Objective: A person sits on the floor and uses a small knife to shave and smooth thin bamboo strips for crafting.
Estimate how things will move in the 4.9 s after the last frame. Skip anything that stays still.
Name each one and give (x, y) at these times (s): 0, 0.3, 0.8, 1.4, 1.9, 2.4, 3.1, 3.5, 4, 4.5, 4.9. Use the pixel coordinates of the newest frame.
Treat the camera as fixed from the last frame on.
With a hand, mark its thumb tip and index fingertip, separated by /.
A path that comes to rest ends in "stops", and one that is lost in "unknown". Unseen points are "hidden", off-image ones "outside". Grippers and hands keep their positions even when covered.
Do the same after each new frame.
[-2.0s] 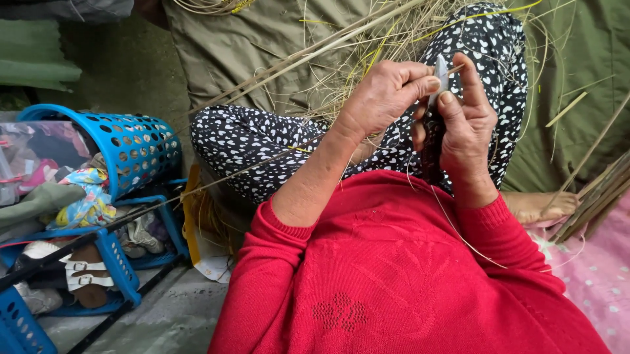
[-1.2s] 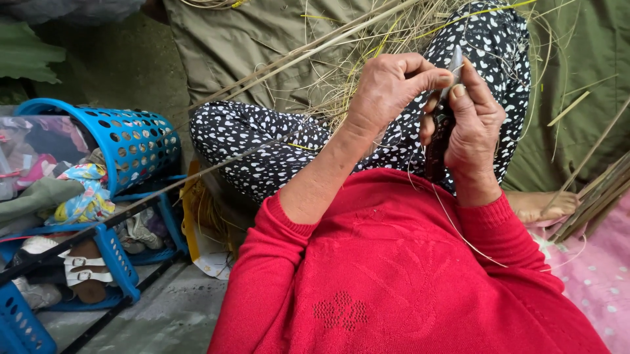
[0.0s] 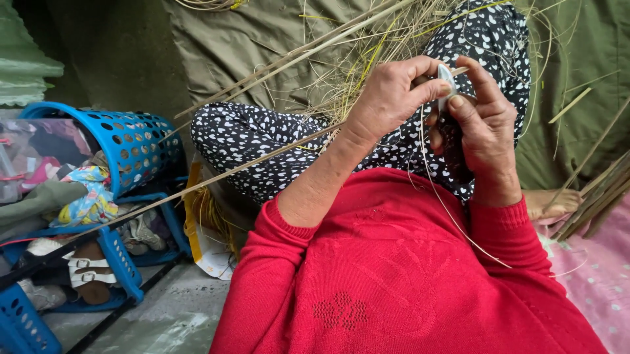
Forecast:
small knife with black handle: (448, 120) (452, 121) (449, 126) (444, 121) (444, 120) (446, 118) (453, 124) (461, 120) (523, 83) (407, 142) (463, 105)
long thin bamboo strip: (290, 147) (289, 143) (290, 141) (292, 141) (292, 142) (288, 138) (292, 138) (293, 134) (370, 107) (367, 118) (350, 136)
left hand: (446, 88)/(445, 79) (450, 89)/(445, 84) (424, 81)/(447, 69) (433, 89)/(449, 90) (440, 85)/(444, 92) (447, 86)/(448, 78) (454, 98)/(447, 103) (456, 92)/(458, 77) (387, 102)/(392, 95) (369, 119)/(377, 115) (341, 143)/(346, 137)
right hand: (453, 99)/(461, 57) (457, 99)/(455, 67) (453, 102)/(466, 51) (448, 97)/(466, 51) (450, 95)/(460, 56) (453, 95)/(461, 56) (456, 99)/(455, 65) (465, 98)/(462, 68) (536, 49)/(536, 28) (405, 115)/(392, 94) (462, 77)/(450, 69)

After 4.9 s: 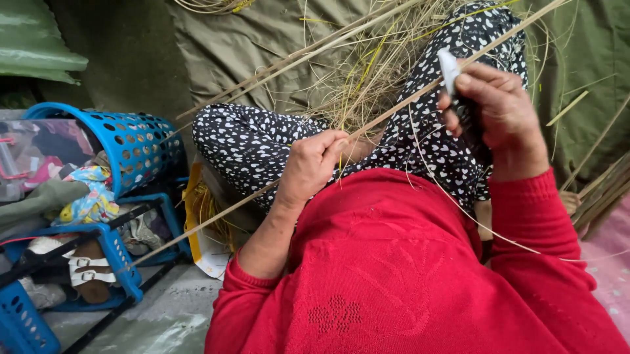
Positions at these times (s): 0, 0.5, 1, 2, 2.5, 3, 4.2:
small knife with black handle: (465, 106) (541, 67) (414, 137) (556, 54) (482, 82) (469, 92) (364, 138)
long thin bamboo strip: (352, 137) (321, 135) (344, 147) (278, 105) (184, 119) (73, 136) (353, 90)
left hand: (344, 144)/(349, 138) (309, 149)/(316, 138) (341, 147)/(351, 137) (217, 162)/(226, 158) unknown
right hand: (464, 78)/(452, 70) (547, 33)/(548, 39) (407, 116)/(392, 98) (580, 21)/(574, 10) (493, 47)/(487, 37) (475, 60)/(467, 52) (352, 112)/(343, 101)

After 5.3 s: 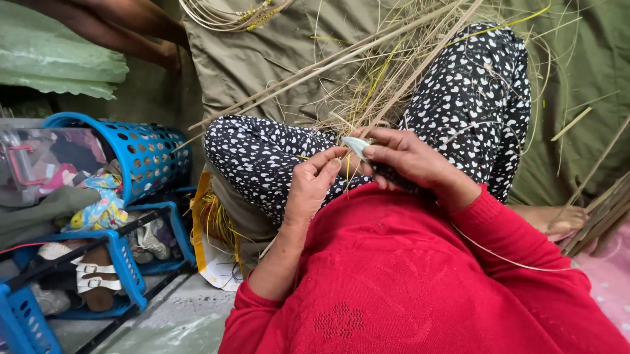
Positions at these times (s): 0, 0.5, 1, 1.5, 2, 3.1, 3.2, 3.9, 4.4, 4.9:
small knife with black handle: (380, 167) (446, 120) (379, 173) (465, 114) (469, 102) (482, 88) (508, 74) (369, 169) (390, 151) (459, 102)
long thin bamboo strip: (379, 120) (387, 127) (382, 124) (390, 133) (383, 129) (375, 125) (380, 122) (372, 126) (384, 115) (373, 128)
left hand: (339, 162)/(345, 151) (318, 188)/(326, 178) (333, 179)/(342, 164) (310, 201)/(319, 189) (319, 194)/(325, 187) (297, 191)/(301, 183) (293, 195)/(297, 187) (344, 162)/(345, 161) (343, 165)/(343, 162) (298, 196)/(301, 190)
right hand: (372, 148)/(355, 137) (438, 95)/(426, 93) (373, 155)/(355, 143) (455, 93)/(441, 85) (458, 73)/(453, 81) (475, 55)/(461, 47) (501, 34)/(489, 30) (362, 155)/(354, 161) (381, 132)/(377, 140) (449, 71)/(434, 62)

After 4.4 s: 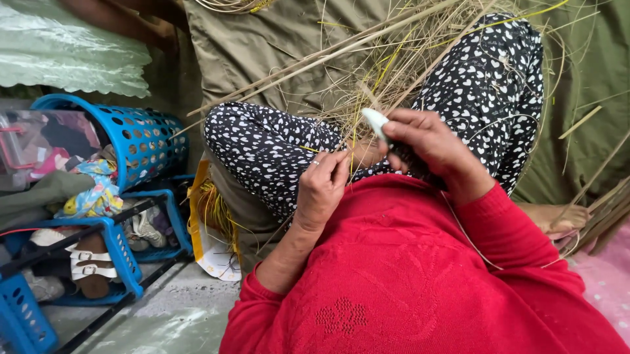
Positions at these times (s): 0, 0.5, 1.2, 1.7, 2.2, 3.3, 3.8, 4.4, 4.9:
small knife with black handle: (397, 147) (470, 97) (401, 140) (500, 85) hidden (540, 90) (558, 85) (465, 146) (454, 152)
long thin bamboo strip: (391, 109) (380, 123) (368, 131) (345, 133) (297, 152) (337, 166) (339, 144) (297, 194) (267, 214)
left hand: (348, 160)/(348, 157) (301, 190)/(304, 184) (343, 150)/(343, 150) (285, 171)/(286, 169) (282, 168)/(286, 163) (290, 198)/(294, 190) (267, 179)/(271, 172) (439, 123)/(454, 113) (438, 124)/(473, 101)
right hand: (387, 127)/(384, 135) (461, 64)/(445, 54) (394, 112)/(390, 117) (496, 47)/(485, 43) unknown

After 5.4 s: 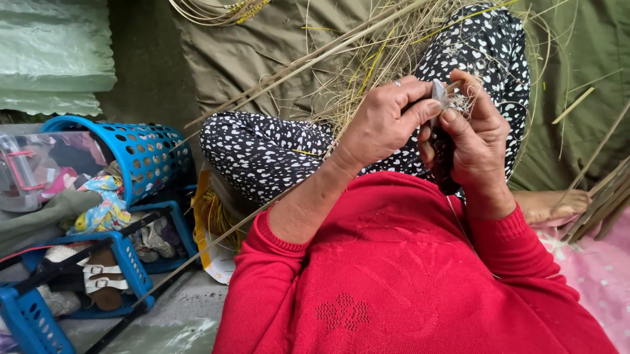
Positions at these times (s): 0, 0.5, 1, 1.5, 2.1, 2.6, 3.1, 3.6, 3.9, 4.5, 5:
small knife with black handle: (440, 136) (462, 127) (435, 137) (440, 129) (424, 141) (435, 138) (446, 138) (426, 145) (429, 140) (436, 136) (423, 141)
long thin bamboo strip: (278, 197) (279, 193) (259, 213) (283, 191) (268, 208) (276, 195) (273, 185) (267, 198) (271, 194) (267, 184) (268, 199)
left hand: (436, 108)/(441, 106) (434, 96)/(442, 84) (432, 103)/(445, 102) (436, 97)/(442, 92) (404, 100)/(429, 83) (423, 107)/(433, 94) (422, 107)/(425, 92) (406, 110)/(435, 92) (417, 104)/(430, 93) (417, 96)/(420, 88) (414, 106)/(420, 111)
right hand: (445, 113)/(454, 72) (466, 109)/(468, 71) (438, 111)/(456, 63) (445, 105)/(446, 72) (423, 119)/(442, 63) (435, 113)/(436, 76) (449, 110)/(442, 85) (424, 121)/(438, 68) (431, 116)/(439, 74) (443, 109)/(437, 81) (424, 114)/(430, 73)

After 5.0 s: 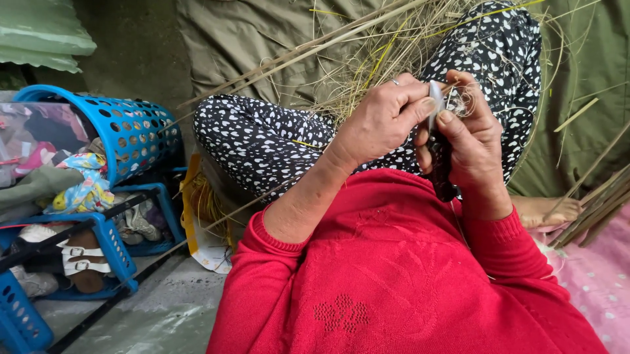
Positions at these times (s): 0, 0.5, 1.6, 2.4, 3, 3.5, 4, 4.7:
small knife with black handle: (438, 141) (445, 134) (454, 144) (465, 143) (454, 112) (445, 112) stops
long thin bamboo strip: (274, 191) (279, 181) (276, 187) (272, 185) (258, 199) (255, 203) (266, 201) (263, 203)
left hand: (434, 104)/(439, 109) (441, 95)/(445, 84) (439, 118)/(446, 109) (443, 117)/(450, 103) (395, 120)/(397, 116) (379, 119)/(377, 115) stops
right hand: (442, 112)/(451, 70) (455, 107)/(454, 75) (454, 121)/(452, 86) (464, 119)/(455, 92) (464, 83)/(457, 65) (452, 83)/(443, 65) (459, 83)/(452, 65) (456, 82)/(449, 63)

